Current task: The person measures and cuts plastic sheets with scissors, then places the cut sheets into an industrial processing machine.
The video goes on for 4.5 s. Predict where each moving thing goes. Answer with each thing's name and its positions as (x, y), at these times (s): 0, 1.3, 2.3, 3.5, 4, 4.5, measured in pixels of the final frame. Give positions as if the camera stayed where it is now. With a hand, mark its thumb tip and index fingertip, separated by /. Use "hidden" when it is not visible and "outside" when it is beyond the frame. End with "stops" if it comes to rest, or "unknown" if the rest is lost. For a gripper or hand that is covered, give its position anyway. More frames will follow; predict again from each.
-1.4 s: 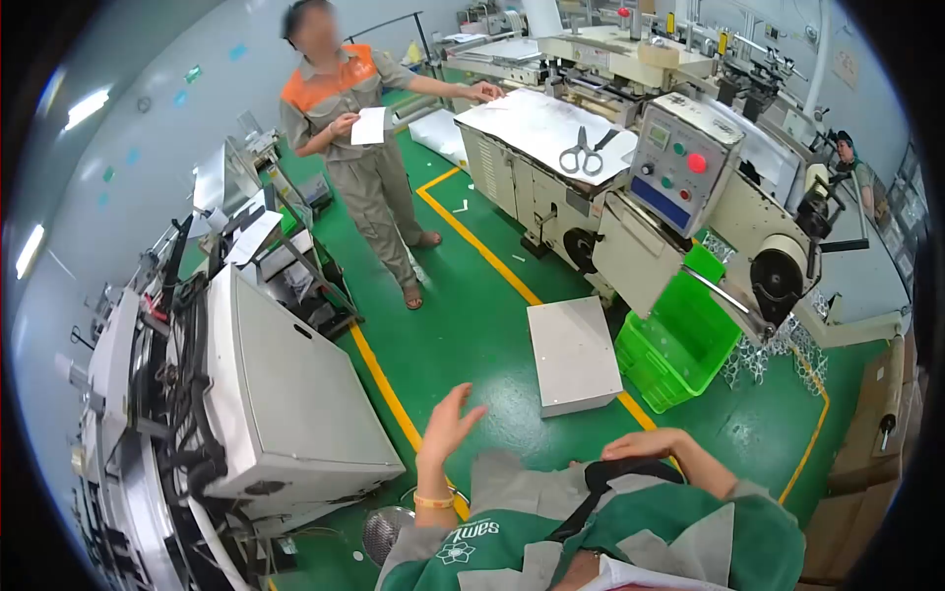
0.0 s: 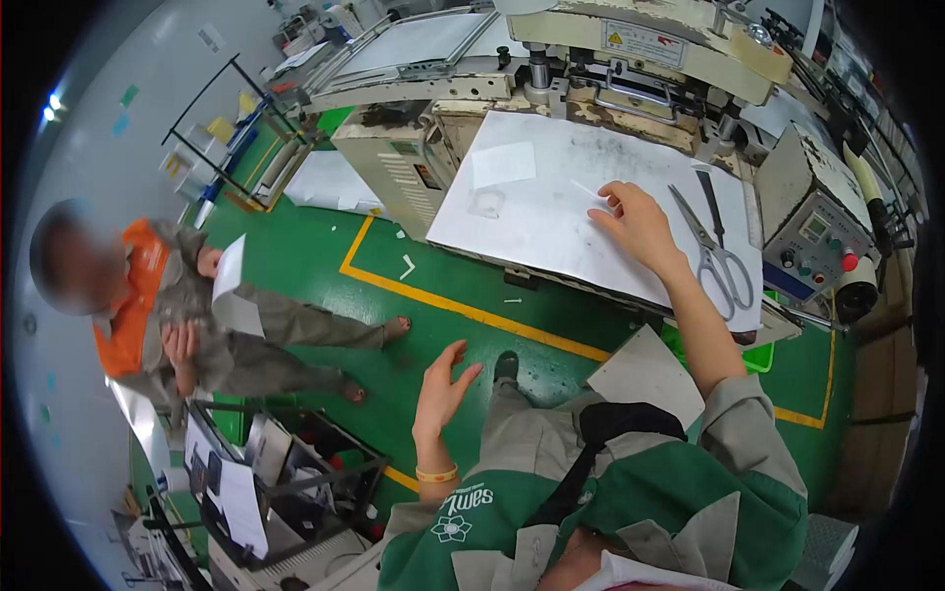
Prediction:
left hand: (479, 366)/(463, 345) (449, 269)/(448, 271) (552, 295)/(554, 281) (568, 229)/(553, 196) (559, 209)/(531, 189) (558, 216)/(526, 185)
right hand: (603, 213)/(608, 202) (601, 352)/(597, 355) (637, 371)/(640, 368) (650, 117)/(649, 96) (740, 21)/(735, 15) (723, 25)/(718, 23)

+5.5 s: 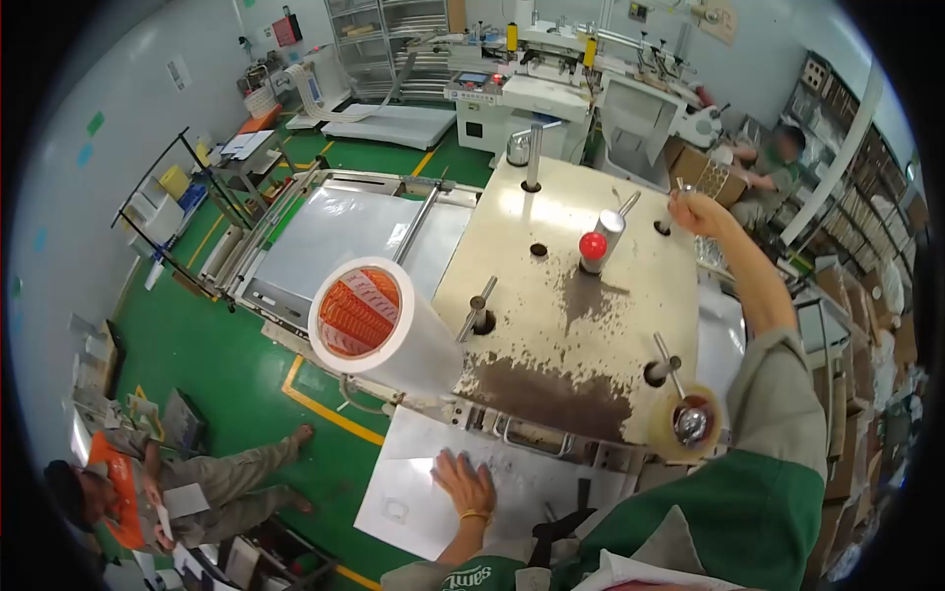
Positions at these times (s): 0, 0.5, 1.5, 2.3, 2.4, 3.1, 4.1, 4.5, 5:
large metal plate with handle: (534, 430) (534, 430) (534, 430) (534, 430) (534, 430) (534, 430) (534, 430) (520, 435) (474, 576)
right hand: (677, 192)/(673, 197) (693, 209)/(683, 196) (534, 129)/(532, 129) (452, 303)/(454, 301) (460, 318)/(453, 315) (679, 381)/(678, 381) (544, 508)/(535, 485) (512, 452)/(528, 439) outside

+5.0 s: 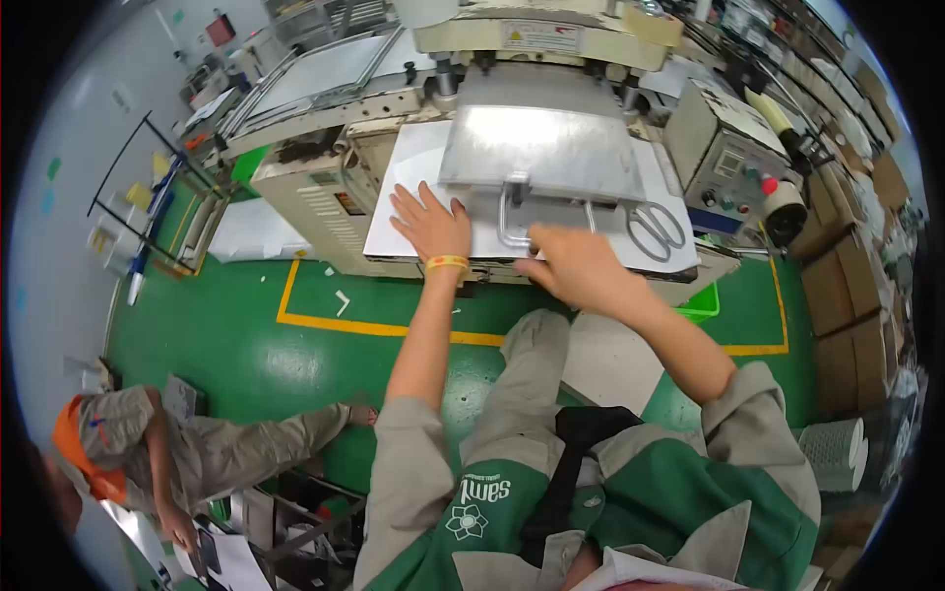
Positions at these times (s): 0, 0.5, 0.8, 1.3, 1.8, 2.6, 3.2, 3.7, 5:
black-handled scraper knife: (624, 160) (624, 160) (624, 160) (624, 160) (624, 160) (624, 160) (624, 160) (624, 160) (577, 228)
large metal plate with handle: (540, 140) (545, 153) (542, 160) (543, 157) (547, 163) (592, 239) (465, 243) (477, 243) (477, 243)
left hand: (453, 205)/(417, 181) (534, 230)/(540, 196) (535, 232)/(537, 202) (464, 135)/(480, 147) (473, 145)/(489, 149) (542, 282)/(587, 276) (351, 334)/(374, 307) (351, 319)/(350, 301) (436, 278)/(428, 239)
right hand: (528, 250)/(542, 235) (656, 158)/(648, 159) (637, 115)/(623, 120) (609, 108)/(594, 116) (610, 133)/(594, 133) (606, 150)/(563, 185) (343, 304)/(369, 303) (650, 224)/(654, 215) (614, 241)/(620, 240)

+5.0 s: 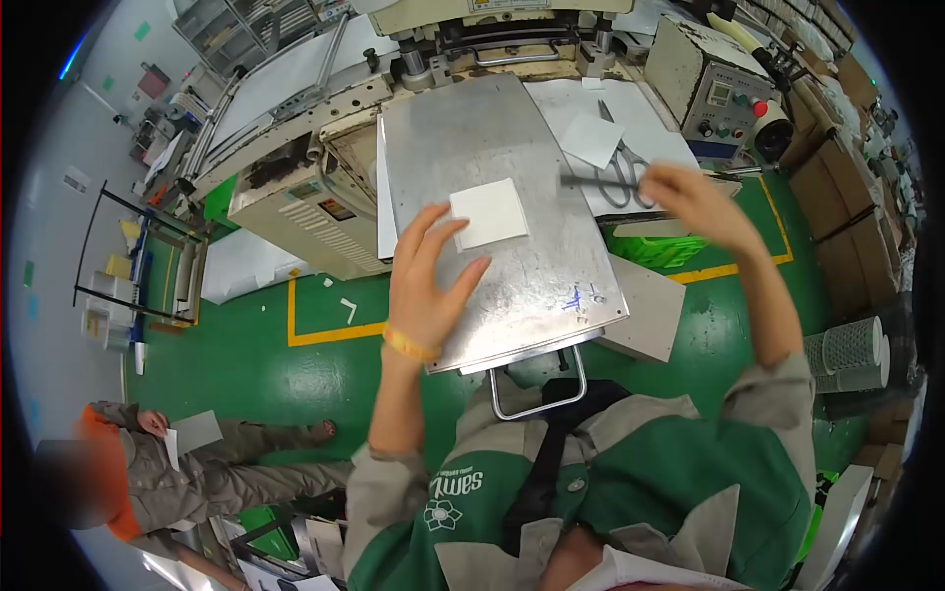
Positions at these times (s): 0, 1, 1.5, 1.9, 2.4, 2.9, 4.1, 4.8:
black-handled scraper knife: (605, 183) (568, 240) (560, 229) (549, 219) (618, 217) (626, 216) (659, 129) (656, 124)
thick white square pad: (489, 214) (493, 213) (492, 213) (502, 210) (428, 186) (418, 146) (435, 151) (433, 151)
left hand: (481, 267)/(463, 227) (500, 248)/(491, 202) (495, 247)/(491, 199) (513, 243)/(513, 183) (449, 207)/(414, 135) (429, 168)/(388, 119) (431, 186)/(412, 131) (428, 187)/(405, 127)
right hand: (646, 190)/(648, 187) (594, 259)/(575, 243) (589, 243)/(569, 228) (587, 226)/(573, 218) (643, 241)/(636, 221) (645, 251)/(640, 237) (659, 142)/(672, 135) (616, 180)/(632, 150)

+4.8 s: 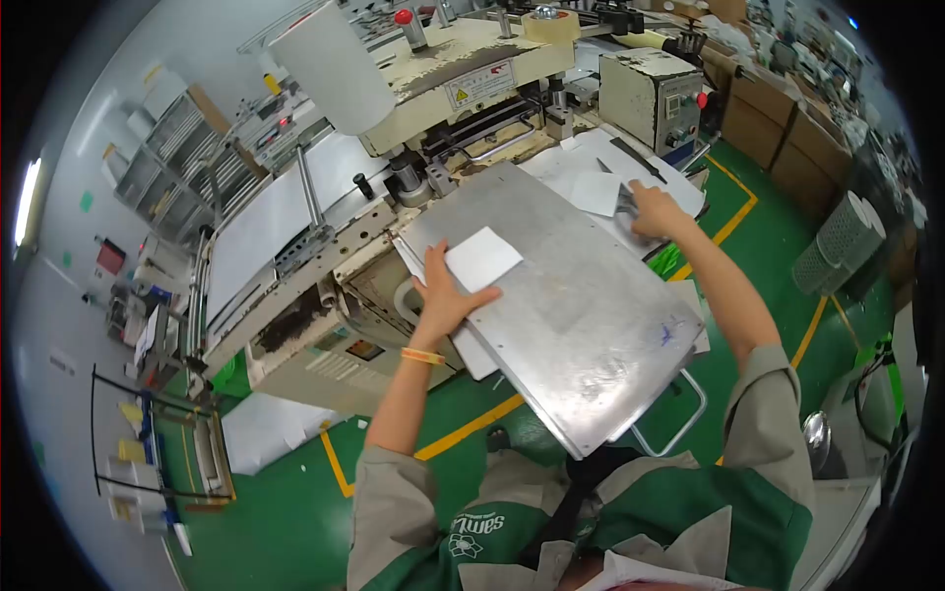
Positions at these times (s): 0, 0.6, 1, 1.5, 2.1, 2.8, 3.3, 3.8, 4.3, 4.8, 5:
large grey scissors: (628, 202) (701, 178) (509, 183) (379, 188) (360, 192) (291, 133) (283, 123) (289, 126) (263, 84) (622, 169) (631, 167)
wide white tape roll: (332, 69) (332, 69) (333, 71) (325, 74) (333, 72) (314, 77) (313, 77) (313, 78) (344, 115) stops
small white piece of tape: hidden hidden hidden hidden hidden (261, 75) (260, 77) (260, 77) (255, 97) (412, 274) (443, 277)
left hand: (497, 294)/(441, 244) (324, 138)/(316, 129) (329, 135)/(326, 140) (312, 150)/(311, 157) (236, 100)/(273, 97) (242, 101)/(236, 106) (242, 101)/(239, 103) (243, 102)/(241, 102) (240, 125)/(241, 122) (396, 282)/(385, 275) (439, 288)/(426, 282)
right hand: (639, 221)/(638, 190) (660, 191)/(671, 165) (495, 203)/(499, 188) (373, 191)/(372, 206) (353, 199)/(355, 204) (279, 138)/(283, 142) (270, 124)/(275, 133) (270, 130)/(286, 142) (228, 86)/(252, 84) (610, 181)/(624, 157) (633, 186)/(638, 163)

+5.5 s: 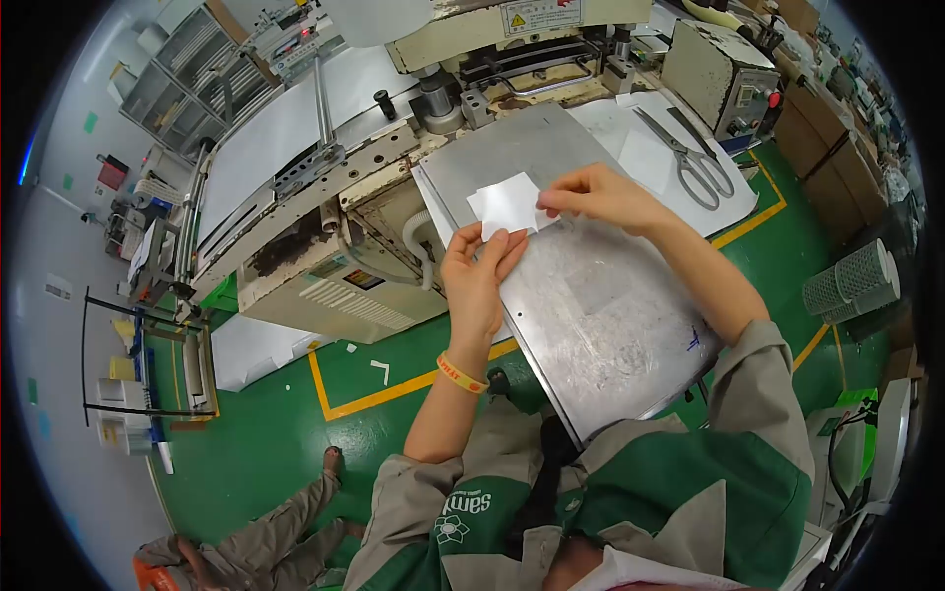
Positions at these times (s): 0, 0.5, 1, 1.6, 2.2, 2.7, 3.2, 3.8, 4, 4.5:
left hand: (502, 232)/(495, 227) (467, 244)/(458, 227) (509, 230)/(489, 207) (505, 230)/(491, 209) (511, 249)/(481, 199) (509, 256)/(479, 199) (507, 258)/(473, 194) stops
right hand: (549, 195)/(549, 203) (524, 192)/(541, 201) (524, 198)/(541, 202) (531, 206)/(554, 197) (538, 268)/(512, 233) (522, 245)/(509, 235) (503, 232)/(503, 227) (507, 237)/(505, 229) stops

